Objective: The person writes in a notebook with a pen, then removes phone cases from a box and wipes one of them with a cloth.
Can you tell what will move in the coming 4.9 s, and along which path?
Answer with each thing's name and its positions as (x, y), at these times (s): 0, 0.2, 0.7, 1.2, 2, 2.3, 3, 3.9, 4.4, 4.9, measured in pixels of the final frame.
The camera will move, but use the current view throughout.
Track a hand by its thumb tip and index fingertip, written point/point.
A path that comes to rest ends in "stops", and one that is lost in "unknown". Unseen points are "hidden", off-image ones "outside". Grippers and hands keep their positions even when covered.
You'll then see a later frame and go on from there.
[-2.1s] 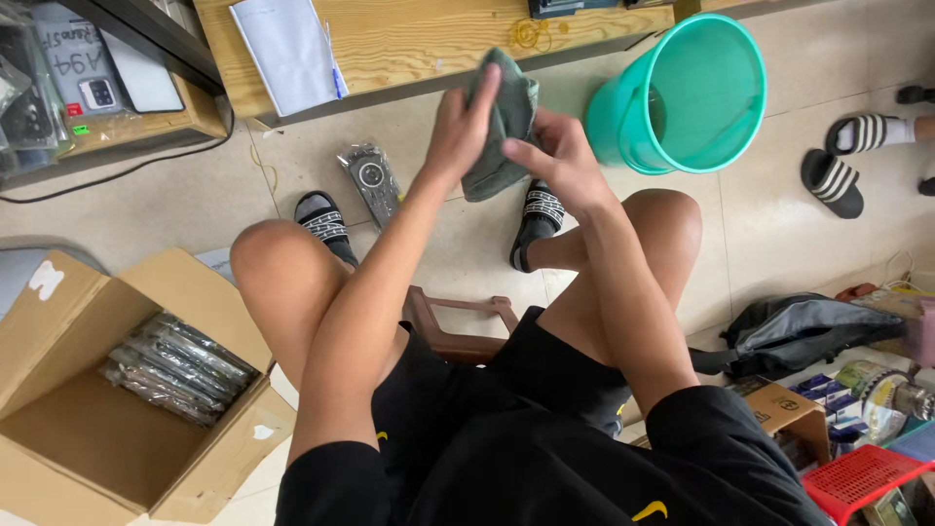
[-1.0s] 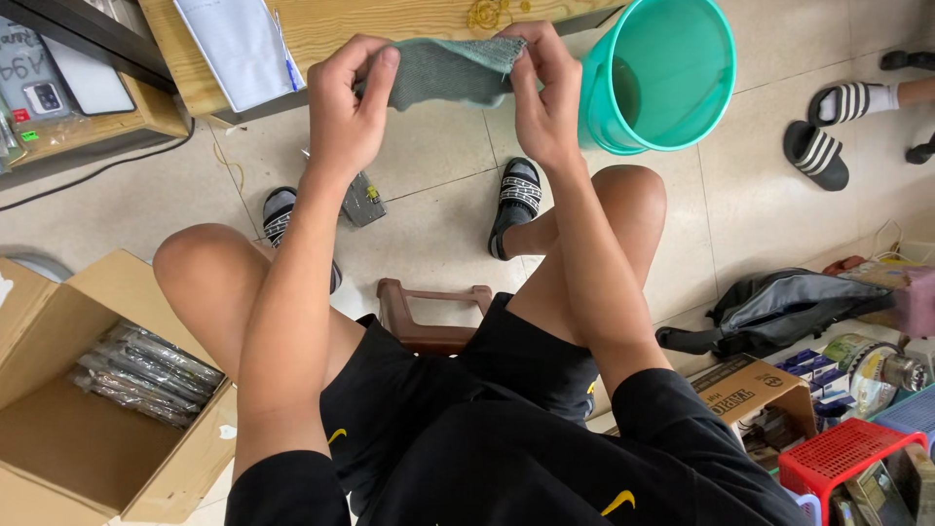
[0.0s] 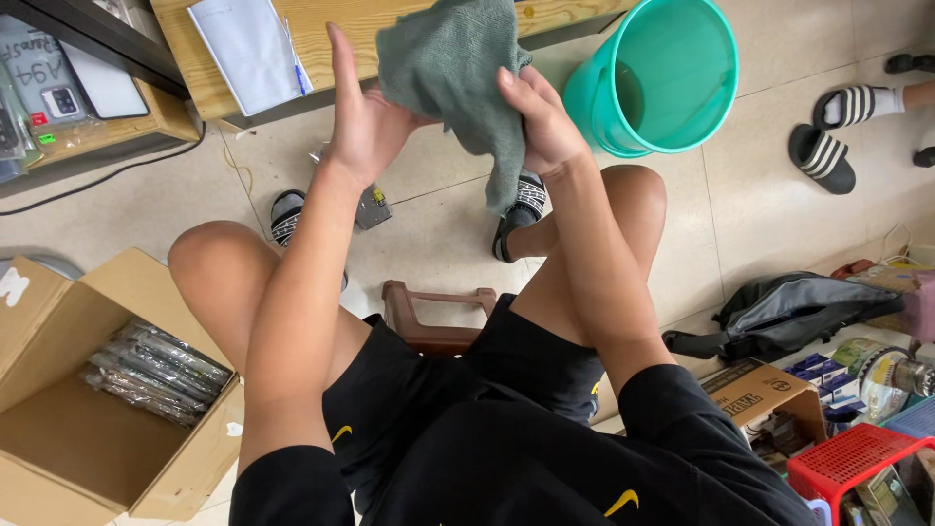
grey-green cloth: (460, 73) (451, 96) (427, 62) (432, 45) (432, 50) (448, 41) (433, 45) (435, 52) (433, 62) (429, 45)
left hand: (343, 36)/(458, 41) (415, 67)/(422, 81) (361, 27)/(334, 77) (349, 17)/(316, 73) (321, 26)/(309, 69) (338, 30)/(349, 24) (322, 36)/(288, 60) (334, 8)/(300, 49) (375, 39)/(368, 28) (414, 69)/(401, 46)
right hand: (500, 77)/(476, 93) (493, 69)/(495, 93) (513, 46)/(498, 41) (527, 25)/(533, 54) (544, 12)/(537, 27) (565, 13)/(554, 11) (532, 31)/(541, 26) (550, 18)/(556, 36) (477, 52)/(487, 17) (442, 83)/(434, 45)

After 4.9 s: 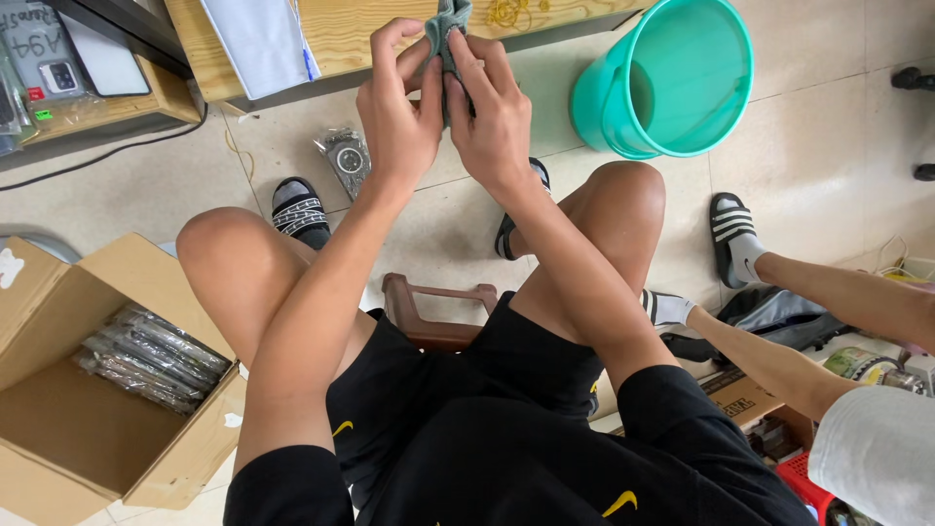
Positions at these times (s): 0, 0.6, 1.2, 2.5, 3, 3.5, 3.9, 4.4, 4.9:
grey-green cloth: (447, 37) (439, 36) (431, 56) (455, 58) (505, 72) (584, 44) (575, 35) (564, 45) (558, 52)
grey phone case in plastic wrap: (352, 169) (352, 169) (352, 169) (352, 169) (352, 169) (352, 169) (334, 84) (334, 93) (448, 84)
left hand: (431, 60)/(419, 36) (449, 60)/(424, 3) (414, 35)/(418, 15) (463, 86)/(488, 56) (475, 108)/(485, 94) (351, 185)/(344, 193) (373, 194)/(343, 202) (375, 189)/(362, 188) (448, 82)/(443, 60)
right hand: (458, 76)/(452, 36) (455, 111)/(469, 68) (458, 69)/(474, 53) (513, 57)/(448, 76) (534, 40)/(506, 40) (588, 17)/(578, 1) (579, 16)/(573, 8) (579, 14)/(569, 7) (570, 41)/(579, 16)

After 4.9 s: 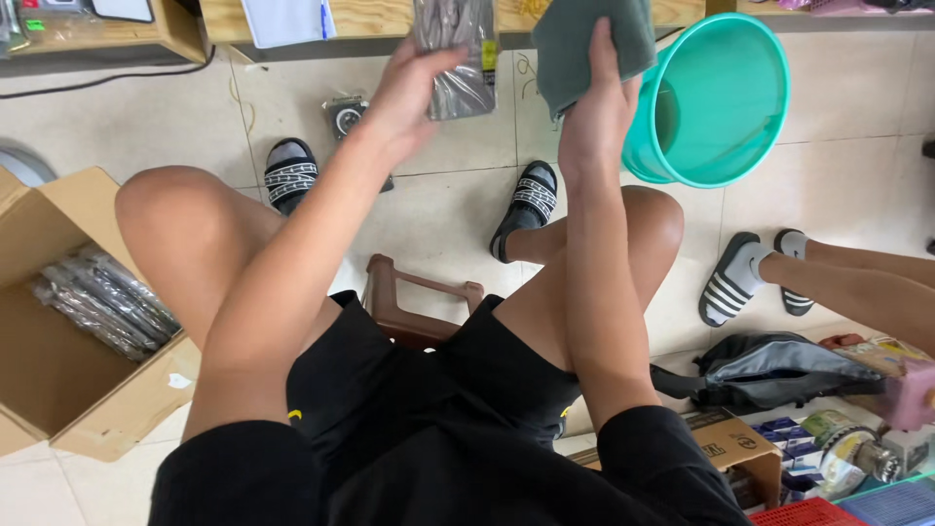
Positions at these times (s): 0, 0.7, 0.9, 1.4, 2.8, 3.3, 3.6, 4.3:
grey-green cloth: (587, 44) (397, 118) (420, 94) (484, 29) (423, 112) (473, 16) outside (556, 12)
grey phone case in plastic wrap: (456, 51) (340, 33) (375, 23) (425, 105) (345, 9) (416, 102) (436, 91) (437, 120)
left hand: (464, 56)/(463, 33) (340, 28)/(416, 21) (369, 39)/(448, 24) (455, 81)/(483, 48) (378, 12)/outside (457, 72)/(476, 27) (485, 107)/(480, 39) (475, 114)/(486, 75)
right hand: (603, 32)/(618, 9) (389, 167)/(376, 82) (410, 130)/(412, 46) (477, 60)/outside (406, 134)/(416, 55) (464, 48)/outside (532, 7)/outside (552, 8)/outside

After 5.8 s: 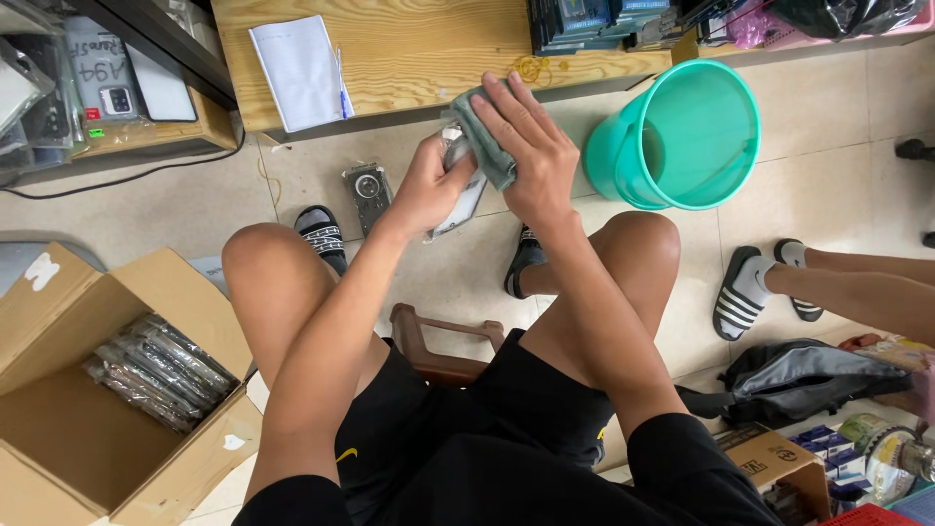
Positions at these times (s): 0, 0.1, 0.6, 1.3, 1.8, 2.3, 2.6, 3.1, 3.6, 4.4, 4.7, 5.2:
grey-green cloth: (485, 134) (484, 132) (552, 100) (478, 144) (477, 142) (482, 142) (483, 151) (476, 153) (475, 165) (461, 129) (484, 91) (500, 145)
grey phone case in plastic wrap: (460, 183) (461, 182) (468, 201) (429, 195) (441, 206) (439, 198) (431, 189) (411, 160) (411, 124) (464, 114) (476, 162) (426, 106)
left hand: (478, 147)/(486, 145) (483, 144)/(490, 132) (488, 156)/(488, 159) (462, 139)/(423, 145) (460, 135)/(453, 120) (449, 116)/(445, 122) (445, 106)/(447, 105) (344, 68)/(367, 100) (341, 76)/(344, 73) (432, 110)/(477, 88) (475, 134)/(485, 96) (392, 81)/(392, 59)
right hand: (494, 131)/(470, 101) (497, 125)/(474, 98) (561, 84)/(563, 73) (453, 142)/(450, 132) (443, 157)/(457, 151) (438, 144)/(466, 145) (449, 142)/(459, 143) (486, 126)/(480, 121) (448, 153)/(478, 181) (455, 162)/(457, 96) (482, 114)/(491, 52) (532, 121)/(504, 110)

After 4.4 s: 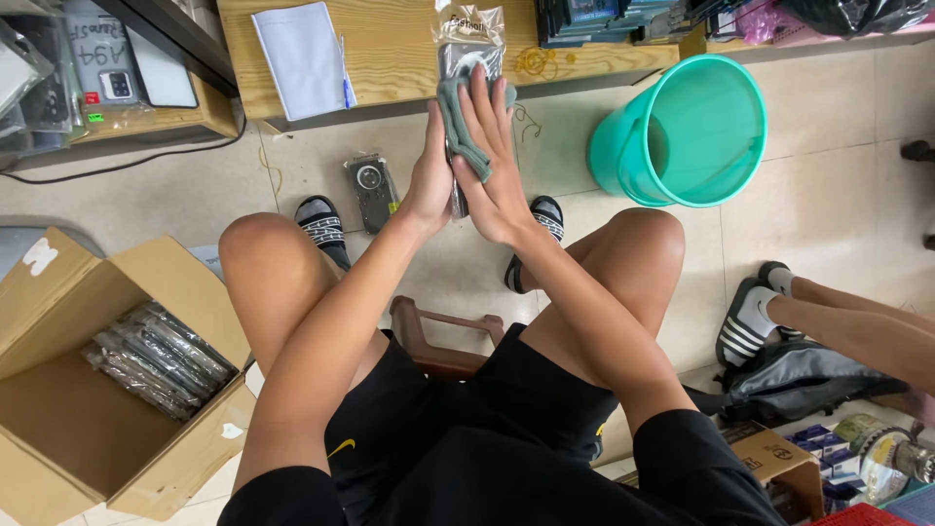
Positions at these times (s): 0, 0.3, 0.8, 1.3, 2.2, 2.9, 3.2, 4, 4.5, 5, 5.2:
grey-green cloth: (465, 124) (488, 87) (504, 141) (466, 155) (518, 60) (457, 189) (495, 184) (446, 231) (401, 213) (420, 218) (423, 220)
grey phone case in plastic wrap: (467, 110) (478, 158) (429, 98) (421, 80) (483, 156) (415, 113) (456, 132) (458, 166) stops
dark phone case in plastic wrap: (373, 191) (373, 191) (373, 191) (373, 191) (373, 191) (373, 191) (373, 191) (355, 151) (351, 142) hidden hidden
left hand: (435, 105)/(482, 83) (479, 130)/(489, 92) (396, 75)/(396, 52) (417, 92)/(406, 47) (470, 139)/(472, 97) (398, 88)/(385, 75) (370, 65)/(376, 55) (300, 56)/(339, 84) (283, 72)/(322, 99) (271, 69)/(322, 93) (279, 73)/(328, 96)
right hand: (458, 158)/(461, 91) (486, 110)/(497, 47) (536, 118)/(508, 106) (455, 160)/(452, 126) (516, 75)/(527, 44) (443, 172)/(442, 155) (474, 152)/(486, 161) (430, 214)/(444, 227) (387, 227)/(409, 222) (405, 218)/(421, 226) (410, 216)/(425, 222)

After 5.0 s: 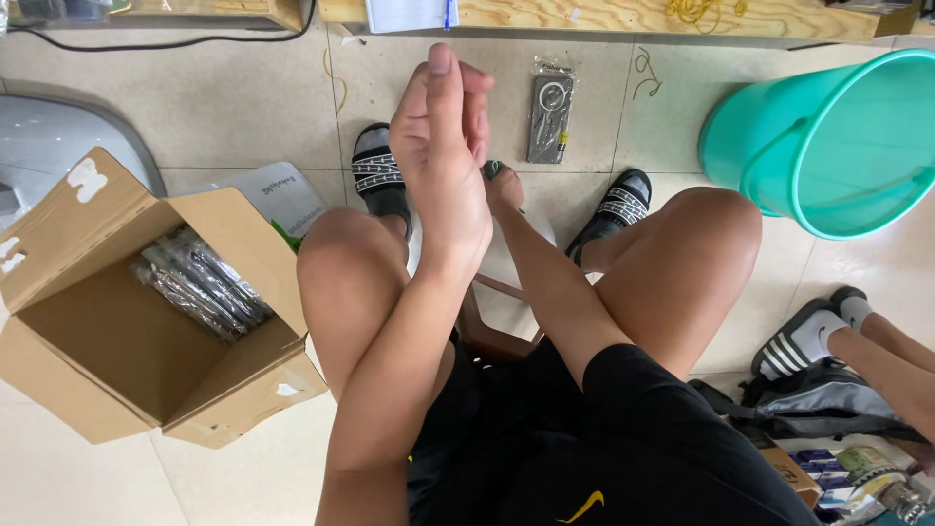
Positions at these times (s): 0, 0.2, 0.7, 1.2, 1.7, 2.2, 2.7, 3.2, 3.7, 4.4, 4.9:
grey-green cloth: (492, 169) (497, 174) (506, 171) (490, 229) (684, 195) (736, 211) (661, 210) (692, 191) (802, 118) (635, 205) (757, 121)
dark phone case in plastic wrap: hidden hidden hidden hidden (692, 202) (805, 209) (825, 217) (846, 235) (843, 329) (785, 230) (801, 312)
left hand: (435, 61)/(487, 94) (444, 67)/(494, 98) (466, 61)/(512, 100) (519, 69)/(553, 96) (555, 46)/(524, 5) (629, 75)/(693, 23) (632, 92)/(700, 103) (651, 139)/(703, 104) (697, 193)/(702, 131) (608, 88)/(691, 93) (683, 164)/(692, 119)
right hand: (476, 168)/(491, 179) (484, 169)/(498, 176) (459, 166)/(474, 170) (462, 164)/(477, 169) (657, 147)/(668, 155) (809, 150)/(754, 168) (632, 253)/(636, 198) (662, 228)/(705, 151) (782, 166)/(809, 66) (619, 247)/(634, 173) (743, 164)/(784, 73)

